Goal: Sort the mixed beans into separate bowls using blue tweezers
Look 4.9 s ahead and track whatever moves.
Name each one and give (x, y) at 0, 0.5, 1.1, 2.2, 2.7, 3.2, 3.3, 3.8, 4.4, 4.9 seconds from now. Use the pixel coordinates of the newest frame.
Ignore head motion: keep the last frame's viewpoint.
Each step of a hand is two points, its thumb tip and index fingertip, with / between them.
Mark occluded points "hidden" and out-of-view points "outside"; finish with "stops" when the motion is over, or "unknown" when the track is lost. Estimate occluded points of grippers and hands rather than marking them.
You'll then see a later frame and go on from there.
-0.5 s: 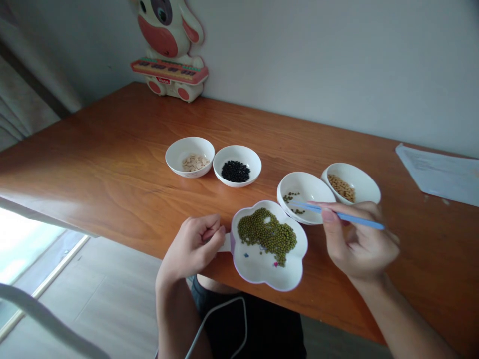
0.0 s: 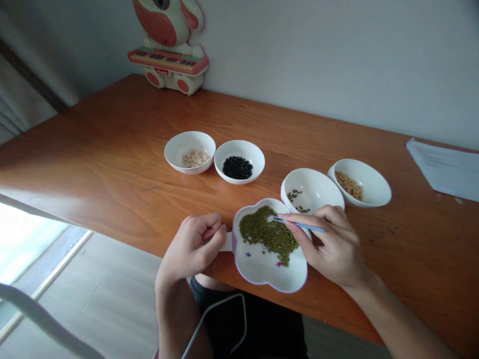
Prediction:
blue tweezers: (299, 224) (295, 219) (352, 209) (295, 218) (296, 220) (326, 222) (347, 215) (301, 222) (295, 221) (335, 219)
right hand: (291, 222)/(286, 217) (288, 219)/(283, 214) (333, 207)/(331, 195) (288, 214)/(285, 212) (290, 217)/(288, 216) (309, 214)/(309, 211) (325, 209)/(325, 204) (293, 219)/(290, 217) (288, 218)/(284, 216) (318, 213)/(315, 207)

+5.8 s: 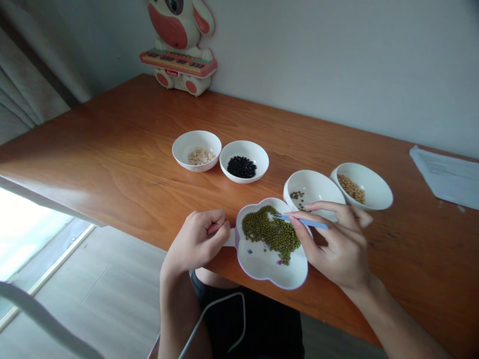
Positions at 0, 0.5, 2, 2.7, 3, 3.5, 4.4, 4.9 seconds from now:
blue tweezers: (301, 220) (317, 224) (304, 222) (300, 220) (297, 219) (359, 213) (304, 224) (308, 223)
right hand: (293, 217)/(293, 216) (307, 216)/(306, 214) (297, 218)/(294, 218) (294, 217)/(290, 215) (291, 216)/(288, 215) (337, 210)/(338, 200) (297, 219)/(295, 219) (301, 220)/(299, 218)

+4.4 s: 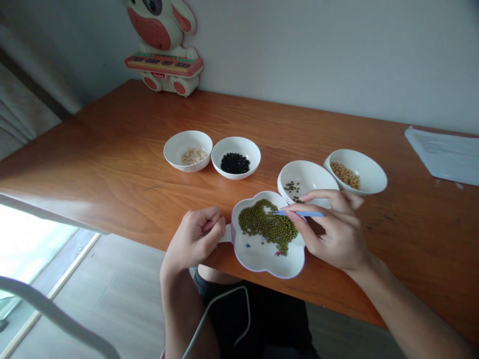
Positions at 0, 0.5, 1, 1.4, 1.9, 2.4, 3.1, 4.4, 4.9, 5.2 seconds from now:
blue tweezers: (297, 213) (301, 212) (297, 211) (299, 211) (363, 192) (351, 222) (348, 207) (332, 231) (325, 228) (364, 234)
left hand: (224, 221)/(206, 234) (224, 221)/(206, 234) (226, 225)/(207, 234) (224, 221)/(207, 234) (225, 221)/(205, 236) (227, 225)/(204, 236) (228, 225)/(207, 240) (229, 223)/(210, 242) stops
right hand: (290, 210)/(288, 210) (294, 210)/(291, 208) (289, 214)/(286, 210) (289, 214)/(284, 209) (345, 192)/(340, 184) (331, 220)/(335, 214) (336, 209)/(329, 203) (320, 226)/(320, 223) (316, 225)/(315, 222) (340, 219)/(341, 218)

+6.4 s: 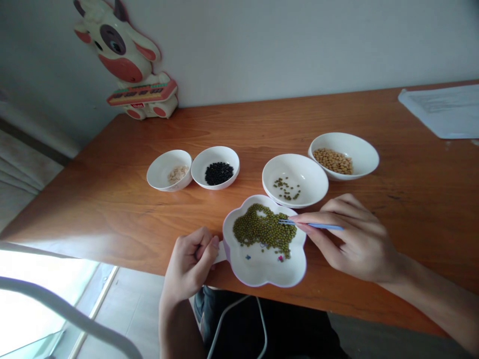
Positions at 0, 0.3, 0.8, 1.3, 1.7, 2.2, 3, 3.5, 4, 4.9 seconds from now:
blue tweezers: (311, 224) (310, 228) (306, 231) (304, 224) (308, 224) (350, 215) (302, 224) (348, 206) (298, 225) (340, 217)
right hand: (304, 221)/(296, 219) (303, 226)/(296, 223) (299, 228)/(291, 225) (297, 224)/(291, 221) (301, 221)/(292, 218) (325, 210)/(318, 201) (295, 223)/(286, 220) (326, 204)/(318, 197) (293, 226)/(284, 221) (318, 211)/(311, 205)

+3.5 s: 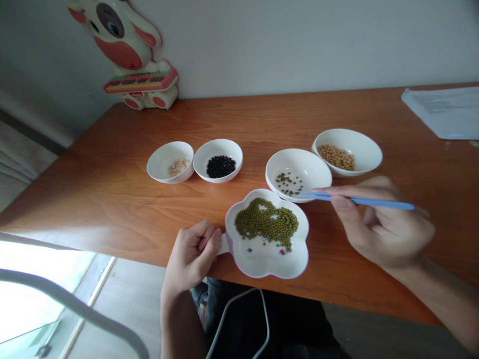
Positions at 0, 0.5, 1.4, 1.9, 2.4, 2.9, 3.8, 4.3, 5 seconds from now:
blue tweezers: (355, 200) (301, 219) (347, 211) (306, 222) (305, 220) (305, 219) (307, 221) stops
right hand: (331, 199)/(325, 191) (296, 220)/(288, 215) (323, 205)/(318, 198) (299, 222)/(292, 216) (301, 219)/(293, 214) (301, 219)/(294, 215) (301, 221)/(291, 216) (300, 222)/(290, 218) (304, 220)/(292, 215)

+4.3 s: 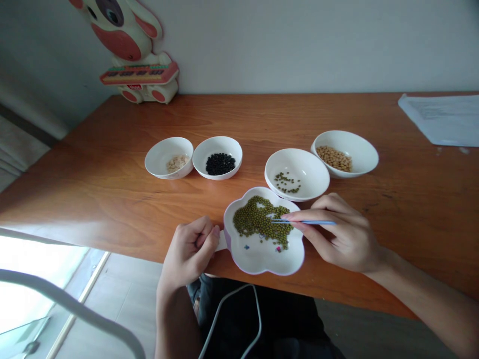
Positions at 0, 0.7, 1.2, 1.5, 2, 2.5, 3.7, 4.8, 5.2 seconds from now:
blue tweezers: (303, 221) (307, 221) (346, 206) (305, 222) (300, 222) (309, 221) (302, 215) (302, 215) (361, 194)
right hand: (298, 221)/(288, 217) (302, 219)/(291, 213) (325, 204)/(321, 193) (296, 221)/(289, 217) (294, 222)/(286, 217) (305, 218)/(294, 211) (299, 214)/(289, 210) (299, 214)/(287, 209) (339, 196)/(338, 179)

